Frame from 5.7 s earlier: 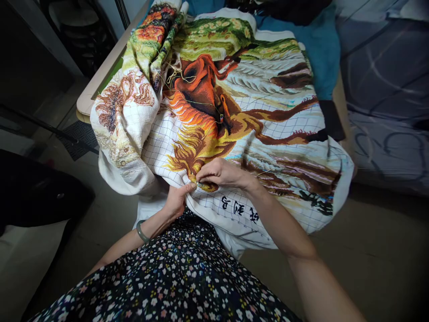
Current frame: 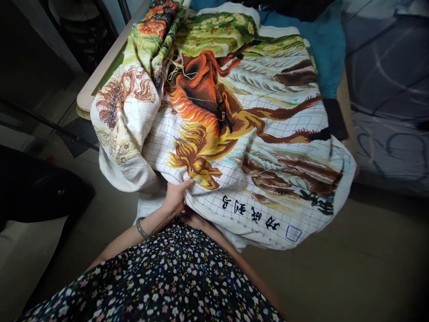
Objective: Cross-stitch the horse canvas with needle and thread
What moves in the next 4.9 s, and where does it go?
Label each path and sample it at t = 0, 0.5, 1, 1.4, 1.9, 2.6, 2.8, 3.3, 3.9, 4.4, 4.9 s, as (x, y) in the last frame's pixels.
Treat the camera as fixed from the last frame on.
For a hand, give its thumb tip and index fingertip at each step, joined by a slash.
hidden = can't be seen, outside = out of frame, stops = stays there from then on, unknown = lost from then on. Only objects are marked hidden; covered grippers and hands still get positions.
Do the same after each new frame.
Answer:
needle with yellow thread: hidden (193, 182) (205, 178) (200, 182) (197, 181) (196, 179) (196, 179) hidden hidden (201, 184) (202, 184)
left hand: (195, 179)/(185, 162) (194, 183)/(185, 163) (197, 183)/(189, 163) (196, 183)/(188, 164) (198, 184)/(187, 162) (199, 183)/(190, 163) stops

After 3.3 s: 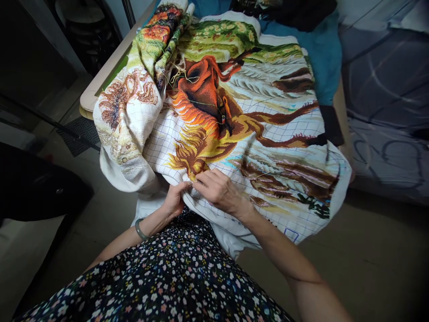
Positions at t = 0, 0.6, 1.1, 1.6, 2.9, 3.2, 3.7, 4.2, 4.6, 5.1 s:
right hand: (196, 185)/(194, 185) (187, 222)/(184, 227) (207, 184)/(203, 185) (206, 184)/(203, 186) (204, 180)/(197, 181) (199, 184)/(197, 186) (202, 181)/(200, 182) (198, 193)/(196, 196) (201, 179)/(202, 183) (202, 175)/(204, 179)

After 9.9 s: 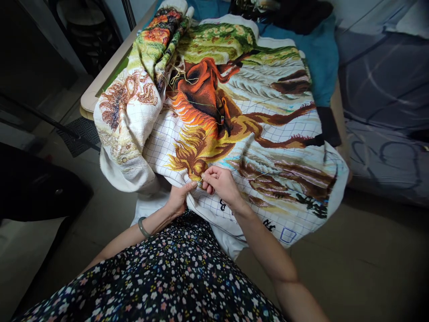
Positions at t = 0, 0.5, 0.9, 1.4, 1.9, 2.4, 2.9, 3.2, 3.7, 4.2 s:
needle with yellow thread: (200, 182) (199, 181) (197, 182) (197, 189) (195, 198) (201, 187) (200, 185) (200, 184) (198, 185) (199, 181)
right hand: (199, 174)/(204, 179) (199, 175)/(203, 179) (199, 182)/(198, 185) (198, 193)/(191, 193) (190, 226)/(188, 230) (212, 184)/(201, 185) (209, 183)/(200, 182) (210, 183)/(201, 183) (205, 183)/(203, 187) (202, 178)/(202, 181)

